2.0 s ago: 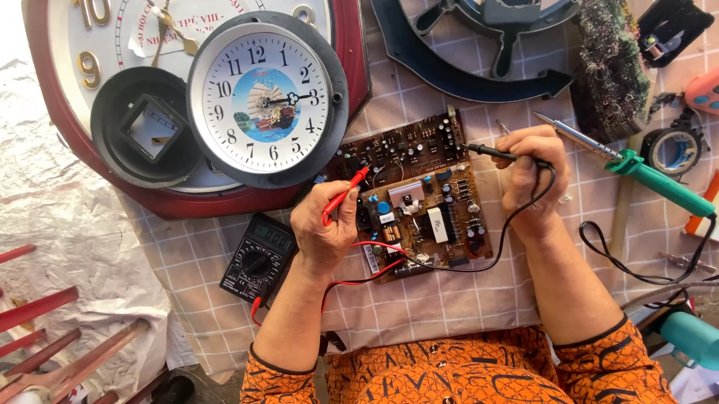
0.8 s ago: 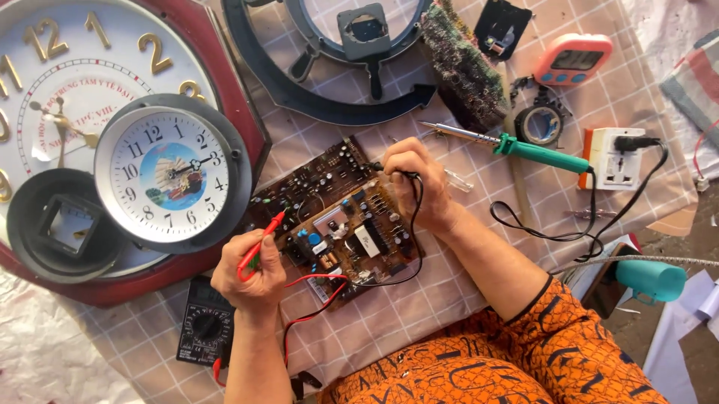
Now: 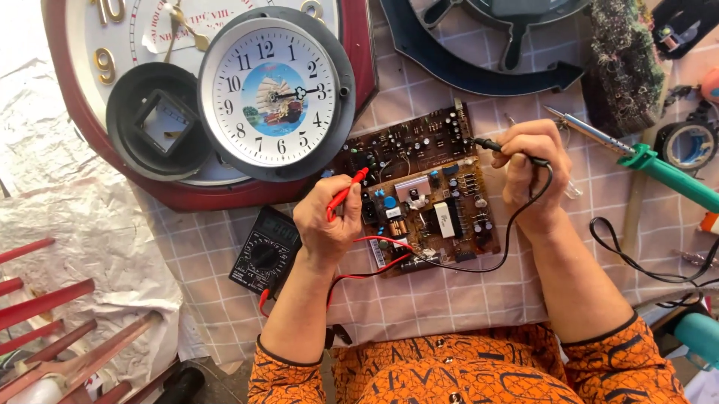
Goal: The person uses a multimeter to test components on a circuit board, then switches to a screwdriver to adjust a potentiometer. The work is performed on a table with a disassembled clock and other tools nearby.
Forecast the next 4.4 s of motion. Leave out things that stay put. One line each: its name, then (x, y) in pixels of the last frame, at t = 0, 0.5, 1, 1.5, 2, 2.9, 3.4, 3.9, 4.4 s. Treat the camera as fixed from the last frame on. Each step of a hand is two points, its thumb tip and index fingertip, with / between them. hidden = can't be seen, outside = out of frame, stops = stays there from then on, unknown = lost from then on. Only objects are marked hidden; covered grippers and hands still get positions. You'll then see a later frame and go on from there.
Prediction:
black multimeter probe: (498, 147) (492, 149) (500, 151) (473, 168) (472, 156) stops
left hand: (355, 183)/(351, 187) (361, 184)/(354, 185) (365, 183)/(359, 183) (366, 188)/(361, 188) (369, 186)/(363, 184) (370, 183)/(363, 184) (354, 187)/(352, 187) (362, 183)/(357, 183) (362, 183)/(356, 182)
right hand: (520, 158)/(505, 152) (513, 160)/(499, 156) (507, 155)/(501, 154) (492, 174)/(476, 169) (489, 170)/(478, 164) (488, 165)/(480, 164) stops

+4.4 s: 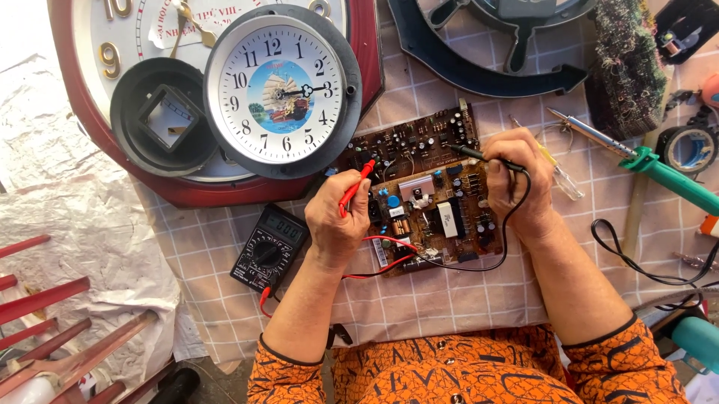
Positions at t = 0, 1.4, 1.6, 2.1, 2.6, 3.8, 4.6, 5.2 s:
red multimeter probe: (355, 186) (367, 193) (367, 191) (350, 197) (354, 195) (295, 329) (245, 238) (227, 240)
black multimeter probe: (479, 155) (458, 167) (459, 167) (473, 166) (461, 167) (317, 338) hidden hidden
left hand: (367, 181)/(361, 179) (378, 188)/(372, 186) (378, 188)/(372, 186) (362, 189)/(357, 191) (365, 188)/(360, 190) (292, 385)/(301, 323) (262, 266)/(253, 269) (284, 281)/(236, 254)
right hand: (493, 161)/(487, 160) (472, 172)/(467, 174) (472, 172)/(469, 174) (491, 165)/(483, 169) (473, 165)/(469, 169) (338, 371)/(321, 375) (295, 281)/(282, 280) (302, 286)/(297, 288)

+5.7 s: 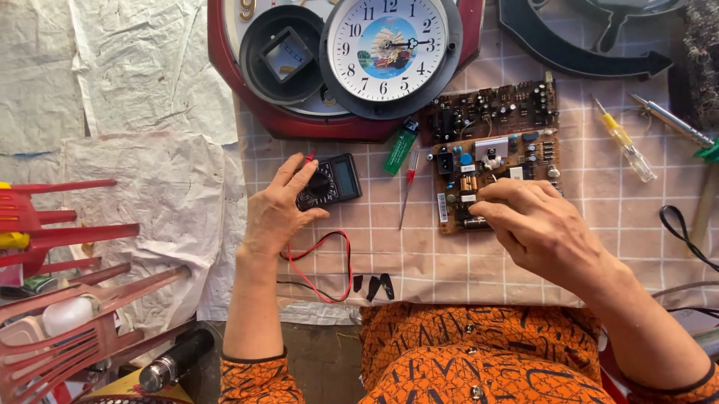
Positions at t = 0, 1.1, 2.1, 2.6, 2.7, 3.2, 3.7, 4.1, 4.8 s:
green lighter: (400, 148) (400, 148) (365, 206) (351, 223) (350, 222) (345, 224) (337, 222) stops
red and clear screwdriver: (409, 184) (409, 184) (409, 184) (409, 184) (409, 184) (409, 184) (409, 184) (409, 184) (491, 245)
left hand: (325, 217)/(313, 162) (416, 199)/(407, 186) (367, 221)/(364, 206) (350, 232)/(347, 219) (348, 233)/(346, 219) (345, 235)/(342, 222) (330, 232)/(330, 219) (406, 211)/(403, 202) (495, 254)/(496, 248)
right hand: (492, 215)/(472, 209) (567, 211)/(550, 210) (562, 202)/(545, 203) (554, 199)/(539, 202) (554, 197)/(538, 203) (553, 196)/(537, 201) (560, 196)/(539, 197) (560, 194)/(540, 194) (561, 251)/(535, 199)

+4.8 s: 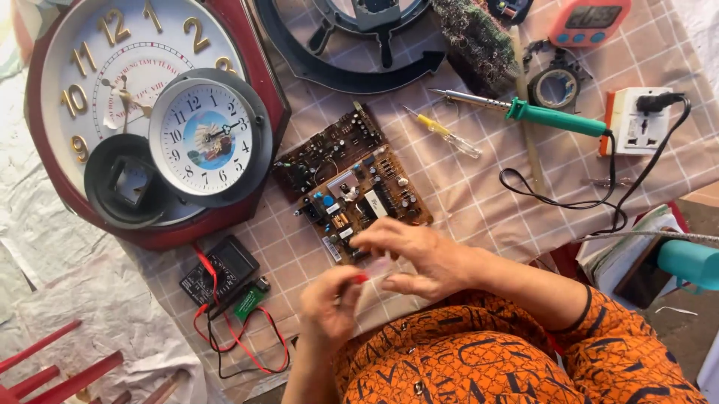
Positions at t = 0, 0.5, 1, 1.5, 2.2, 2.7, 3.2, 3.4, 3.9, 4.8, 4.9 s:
red and clear screwdriver: (362, 277) (451, 144) (436, 148) (423, 156) (400, 219) (398, 235) (384, 239) (382, 249) (350, 229) (342, 228) (344, 227)
light brown circuit board: (364, 206) (364, 206) (370, 209) (376, 212) (370, 214) (369, 214) (359, 213) (359, 213) (375, 209) stops
left hand: (367, 285)/(368, 278) (310, 232)/(299, 220) (323, 226)/(307, 210) (325, 229)/(313, 210) (323, 229)/(310, 211) (322, 229)/(309, 211) (360, 258)/(338, 245) (386, 255)/(379, 235) (350, 250)/(354, 245) (349, 248)/(341, 242) (350, 247)/(343, 242)
right hand: (384, 281)/(351, 241) (465, 136)/(455, 143) (441, 142)/(434, 144) (427, 155)/(420, 150) (380, 216)/(380, 220) (375, 227)/(374, 233) (370, 236)/(366, 236) (369, 246)/(362, 234) (402, 158)/(391, 153) (406, 151)/(404, 151) (406, 150)/(404, 150)

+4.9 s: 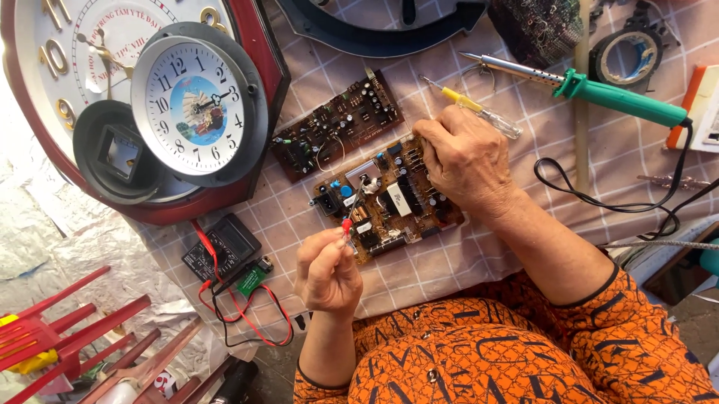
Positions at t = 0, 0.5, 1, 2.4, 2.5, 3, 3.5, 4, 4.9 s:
red and clear screwdriver: (346, 226) (348, 227) (349, 227) (334, 223) (335, 223) (335, 227) (327, 228) (331, 224) (343, 227)
left hand: (350, 250)/(344, 243) (355, 250)/(347, 242) (354, 250)/(343, 239) (331, 245)/(325, 244) (335, 246)/(325, 243) (339, 248)/(327, 246) (325, 247)/(321, 242) (327, 248)/(322, 236) (346, 241)/(342, 226)
right hand: (424, 135)/(421, 134) (423, 135)/(421, 132) (423, 138)/(419, 136) (422, 137)/(418, 136) (423, 137)/(417, 136) (456, 138)/(438, 135) (456, 179)/(435, 174) (455, 175)/(444, 175) (460, 176)/(444, 173)

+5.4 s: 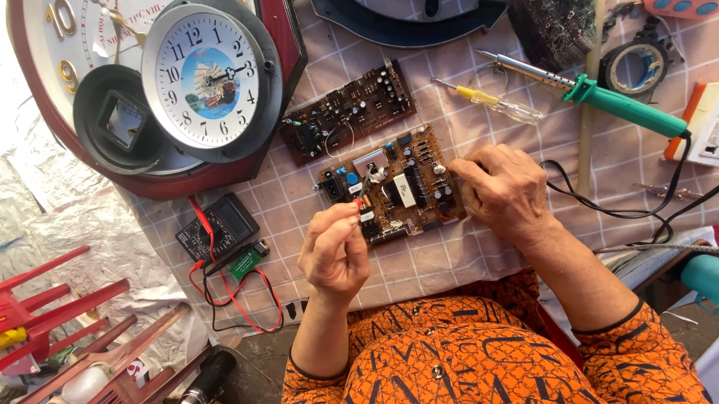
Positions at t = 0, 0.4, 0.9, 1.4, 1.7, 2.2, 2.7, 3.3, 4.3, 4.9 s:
red and clear screwdriver: (358, 205) (351, 204) (292, 230) (269, 233) (277, 225) (281, 204) (277, 211) (274, 219) (278, 215) (270, 210)
left hand: (357, 221)/(358, 221) (350, 221)/(345, 220) (283, 249)/(271, 247) (265, 249)/(254, 247) (273, 238)/(262, 236) (285, 207)/(267, 206) (280, 213)/(274, 196) (294, 207)/(292, 210) (296, 209)/(286, 210) (272, 215)/(269, 205)
right hand: (470, 171)/(453, 164) (469, 169)/(453, 164) (469, 169)/(454, 168) (471, 163)/(451, 164) (470, 161)/(451, 166) (469, 161)/(450, 163) (470, 162)/(450, 162) (469, 165)/(449, 164) (433, 203)/(430, 187) (432, 202)/(429, 186)

